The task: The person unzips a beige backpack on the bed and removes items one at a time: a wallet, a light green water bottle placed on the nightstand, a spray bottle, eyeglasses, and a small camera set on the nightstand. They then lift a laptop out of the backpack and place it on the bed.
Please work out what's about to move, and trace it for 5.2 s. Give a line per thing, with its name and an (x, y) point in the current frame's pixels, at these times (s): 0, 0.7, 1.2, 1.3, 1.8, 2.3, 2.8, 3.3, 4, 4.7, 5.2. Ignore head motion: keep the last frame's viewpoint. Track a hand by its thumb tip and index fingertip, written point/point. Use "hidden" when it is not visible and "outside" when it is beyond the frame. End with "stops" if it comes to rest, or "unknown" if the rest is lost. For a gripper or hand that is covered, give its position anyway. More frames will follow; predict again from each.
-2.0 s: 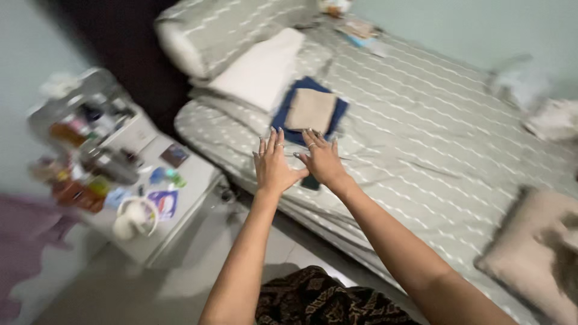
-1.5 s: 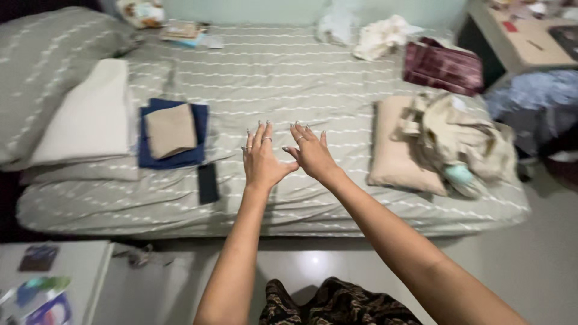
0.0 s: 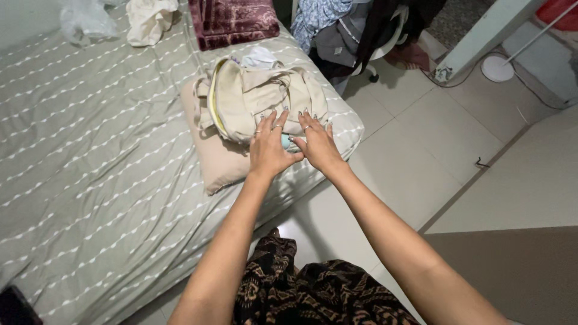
light green water bottle: (289, 143) (289, 143) (289, 143) (289, 143) (289, 143) (289, 143) (268, 133) (269, 135) (269, 140) (256, 136) (250, 134)
left hand: (300, 154)/(285, 112) (271, 117)/(262, 89) (269, 115)/(258, 112) (273, 120)/(261, 117) (277, 131)/(261, 128) (266, 126)/(251, 127) (280, 121)/(266, 136) (269, 121)/(253, 143) (269, 123)/(257, 141) (259, 118)/(245, 137) (251, 116)/(237, 141)
right hand: (294, 140)/(301, 114) (280, 108)/(278, 88) (278, 96)/(268, 83) (278, 97)/(266, 84) (276, 111)/(262, 99) (264, 104)/(247, 98) (266, 98)/(250, 99) (265, 133)/(257, 146) (272, 125)/(266, 146) (252, 122)/(247, 142) (245, 123)/(231, 146)

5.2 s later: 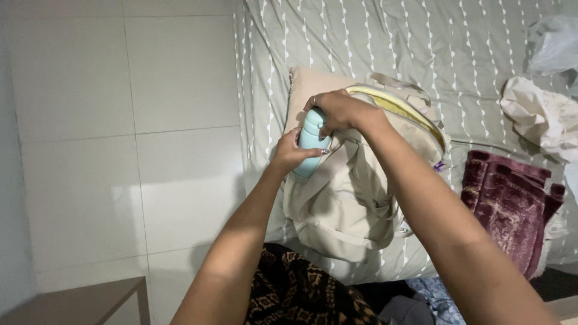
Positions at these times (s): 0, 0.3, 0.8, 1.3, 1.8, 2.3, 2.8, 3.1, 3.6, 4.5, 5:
light green water bottle: (312, 143) (313, 143) (315, 102) (274, 94) (176, 23) outside outside outside outside outside outside
left hand: (330, 149)/(313, 124) (329, 150)/(314, 126) (326, 97)/(314, 73) (276, 75)/(269, 60) (121, 48)/(168, 51) (82, 25)/(111, 21) outside outside outside outside outside
right hand: (325, 138)/(307, 111) (320, 138)/(308, 104) (322, 127)/(346, 79) (285, 112)/(281, 85) (192, 40)/(171, 16) outside outside outside outside outside outside

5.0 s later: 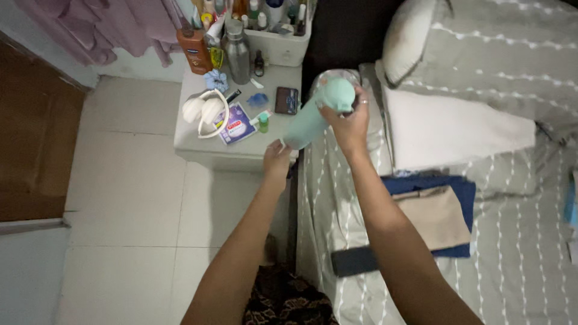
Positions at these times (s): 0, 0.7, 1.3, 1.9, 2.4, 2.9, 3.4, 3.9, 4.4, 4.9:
light green water bottle: (317, 114) (297, 118) (293, 123) (290, 118) (290, 118) (290, 118) (290, 118) (290, 118) hidden hidden
left hand: (292, 140)/(287, 134) (292, 142)/(280, 122) (290, 141)/(275, 124) (278, 125)/(265, 112) (262, 111)/(260, 93) (279, 179)/(291, 147) outside/(403, 313) outside outside outside
right hand: (321, 106)/(347, 81) (286, 119)/(301, 95) (279, 124)/(293, 100) (306, 106)/(316, 84) (318, 113)/(332, 91) (332, 211)/(359, 188) outside outside outside outside

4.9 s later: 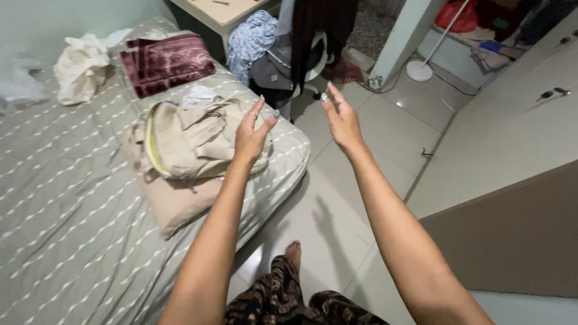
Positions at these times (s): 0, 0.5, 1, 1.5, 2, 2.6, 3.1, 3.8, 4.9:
beige backpack with yellow lining: (201, 140) (201, 140) (201, 140) (201, 140) (201, 140) (201, 140) (201, 140) (202, 131) (199, 152)
left hand: (274, 119)/(262, 100) (297, 61)/(286, 49) (306, 29)/(292, 22) (283, 11)/(265, 9) (232, 9)/(213, 10) (195, 49)/(172, 62) (183, 79)/(166, 101) (173, 118)/(156, 127) (169, 144)/(157, 151)
right hand: (325, 101)/(330, 85) (342, 53)/(346, 42) (342, 10)/(343, 1) outside outside (183, 8)/(166, 7) (148, 48)/(129, 54) (154, 97)/(130, 101) (163, 123)/(154, 127)

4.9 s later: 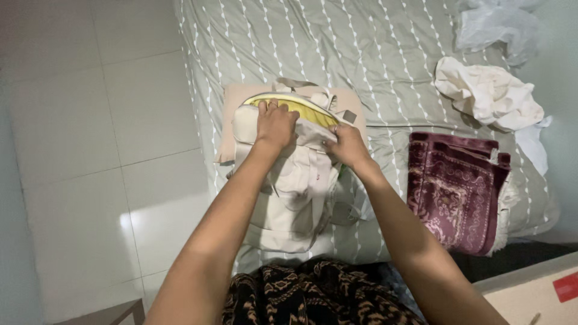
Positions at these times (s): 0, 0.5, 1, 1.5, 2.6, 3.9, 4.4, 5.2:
beige backpack with yellow lining: (289, 167) (288, 170) (288, 198) (287, 216) (288, 224) (286, 237) (280, 236) (281, 222)
clear spray bottle with white label: hidden hidden hidden hidden (277, 230) (277, 234) (298, 198) (332, 170)
left hand: (295, 134)/(295, 119) (287, 190)/(289, 186) (282, 245)/(283, 236) (291, 253)/(291, 238) (289, 281)/(276, 269) (292, 268)/(281, 258) (293, 237)/(271, 210) (302, 208)/(272, 168)
right hand: (325, 142)/(325, 130) (325, 190)/(318, 183) (326, 243)/(316, 234) (327, 281)/(317, 276) (295, 244)/(285, 225) (283, 251)/(281, 224) (293, 216)/(299, 188) (327, 160)/(341, 134)

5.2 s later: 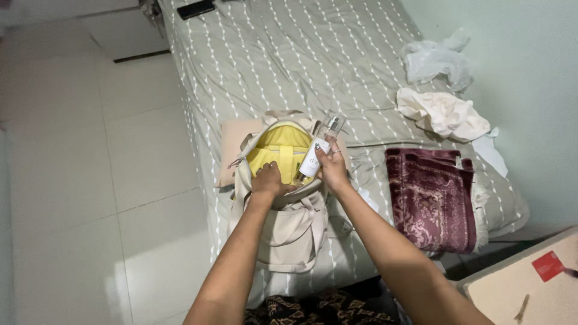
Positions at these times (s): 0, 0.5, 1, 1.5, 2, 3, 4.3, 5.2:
clear spray bottle with white label: (319, 151) (329, 129) (362, 122) (406, 141) (485, 180) outside (529, 300) (567, 297)
left hand: (300, 191)/(273, 165) (308, 147)/(303, 130) (333, 147)/(339, 134) (366, 162)/(373, 154) (434, 188)/(443, 185) (525, 292)/(541, 275) (494, 301)/(513, 290) (531, 299)/(548, 264)
right hand: (314, 141)/(322, 125) (333, 118)/(334, 110) (376, 109)/(369, 103) (421, 139)/(423, 124) (509, 183)/(512, 169) outside (525, 309)/(549, 308) outside

